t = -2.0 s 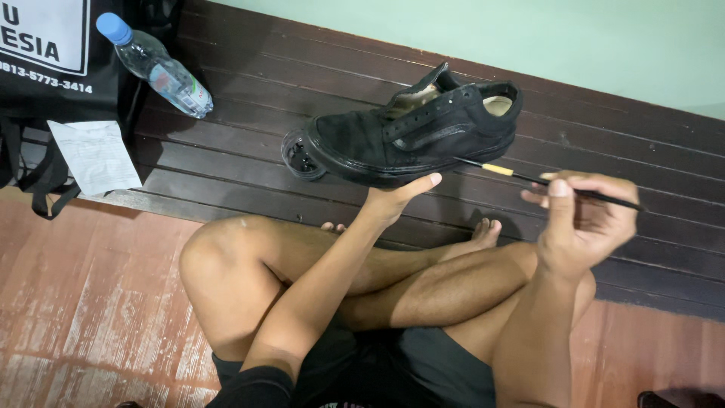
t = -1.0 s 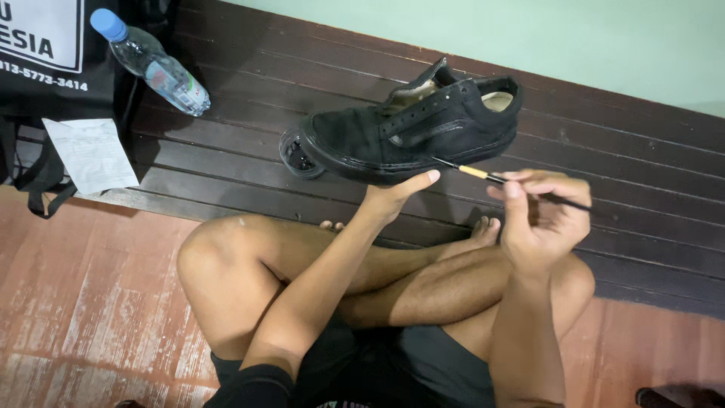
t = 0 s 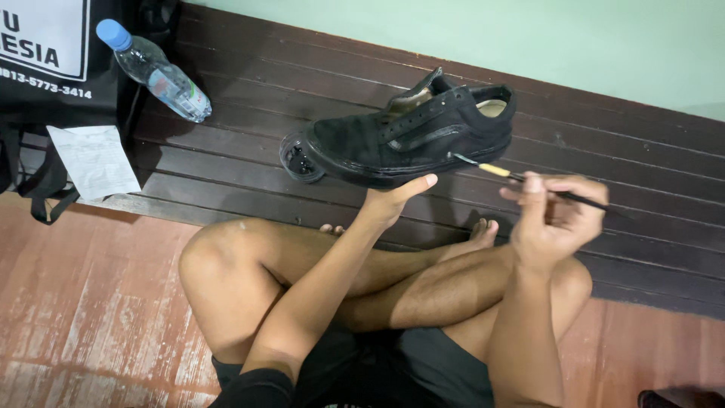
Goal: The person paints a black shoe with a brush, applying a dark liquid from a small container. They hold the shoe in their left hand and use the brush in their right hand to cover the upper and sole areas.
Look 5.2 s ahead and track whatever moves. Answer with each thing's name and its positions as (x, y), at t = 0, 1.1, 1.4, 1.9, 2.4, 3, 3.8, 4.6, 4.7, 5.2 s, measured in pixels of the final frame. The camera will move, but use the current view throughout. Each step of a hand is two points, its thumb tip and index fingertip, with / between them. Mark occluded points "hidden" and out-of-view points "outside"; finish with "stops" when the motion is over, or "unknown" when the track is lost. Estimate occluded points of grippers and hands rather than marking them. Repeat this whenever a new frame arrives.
black sneaker: (411, 135) (402, 132) (402, 134) (410, 140) (406, 145) (407, 149) (410, 150) (406, 147) (408, 148) (399, 143)
thin black paintbrush with yellow band: (537, 184) (572, 182) (579, 183) (513, 198) (526, 211) (523, 223) (506, 228) (540, 213) (507, 207) (546, 203)
left hand: (435, 178)/(425, 144) (427, 173)/(414, 137) (426, 173)/(408, 129) (440, 179)/(432, 157) (445, 181)/(441, 155) (446, 179)/(443, 155) (448, 181)/(447, 162) (444, 185)/(444, 169) (445, 186)/(445, 170) (438, 178)/(438, 158)
right hand: (538, 179)/(553, 189) (575, 176)/(594, 189) (580, 176)/(598, 189) (527, 190)/(545, 200) (525, 204)/(542, 217) (514, 211)/(537, 225) (499, 223)/(516, 238) (534, 201)/(553, 213) (522, 202)/(540, 212) (541, 195)/(561, 206)

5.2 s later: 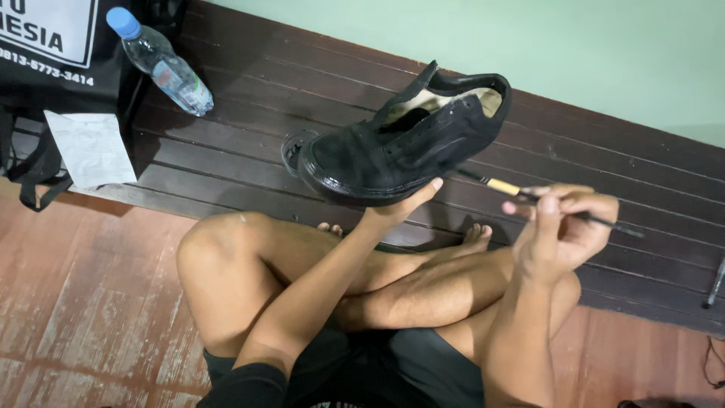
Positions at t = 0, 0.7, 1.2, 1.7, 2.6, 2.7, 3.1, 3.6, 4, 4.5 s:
black sneaker: (403, 142) (405, 141) (405, 140) (406, 142) (448, 143) (437, 139) (425, 135) (406, 136) (404, 65) (386, 52)
thin black paintbrush with yellow band: (546, 203) (533, 204) (543, 193) (596, 181) (622, 188) (614, 183) (587, 213) (538, 198) (571, 124) (552, 113)
left hand: (440, 178)/(440, 158) (441, 179)/(438, 152) (440, 181)/(436, 154) (439, 183)/(427, 146) (466, 206)/(459, 170) (455, 196)/(445, 166) (441, 186)/(426, 152) (426, 181)/(410, 148) (422, 122)/(412, 84) (409, 104)/(400, 68)
right hand: (542, 195)/(559, 206) (531, 194)/(548, 206) (543, 186)/(558, 196) (608, 182)/(613, 190) (644, 202)/(647, 210) (630, 194)/(633, 200) (604, 213)/(613, 220) (547, 192)/(562, 203) (569, 112)/(591, 122) (570, 124)/(579, 126)

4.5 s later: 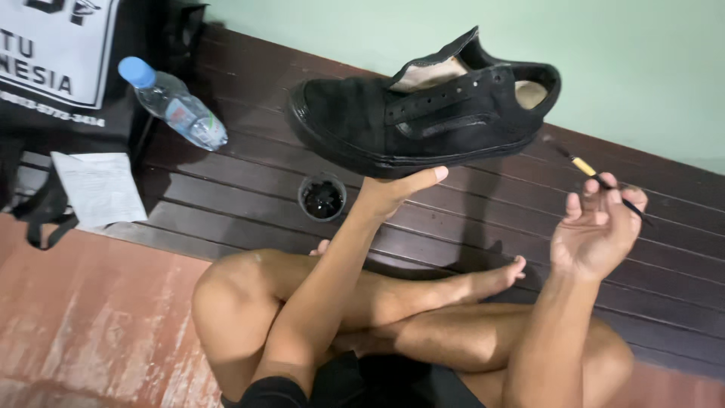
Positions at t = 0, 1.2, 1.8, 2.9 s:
black sneaker: (421, 116) (477, 115) (470, 112) (456, 121)
thin black paintbrush with yellow band: (598, 179) (343, 188) (347, 190) (553, 203)
small clear plastic cup of black paint: (322, 197) (322, 197) (325, 197) (519, 209)
left hand: (445, 171)/(436, 132) (478, 175)/(476, 158) (468, 173)/(465, 159) (476, 168)/(463, 132)
right hand: (618, 193)/(629, 198) (336, 188)/(336, 187) (344, 198)/(339, 170) (547, 213)/(551, 191)

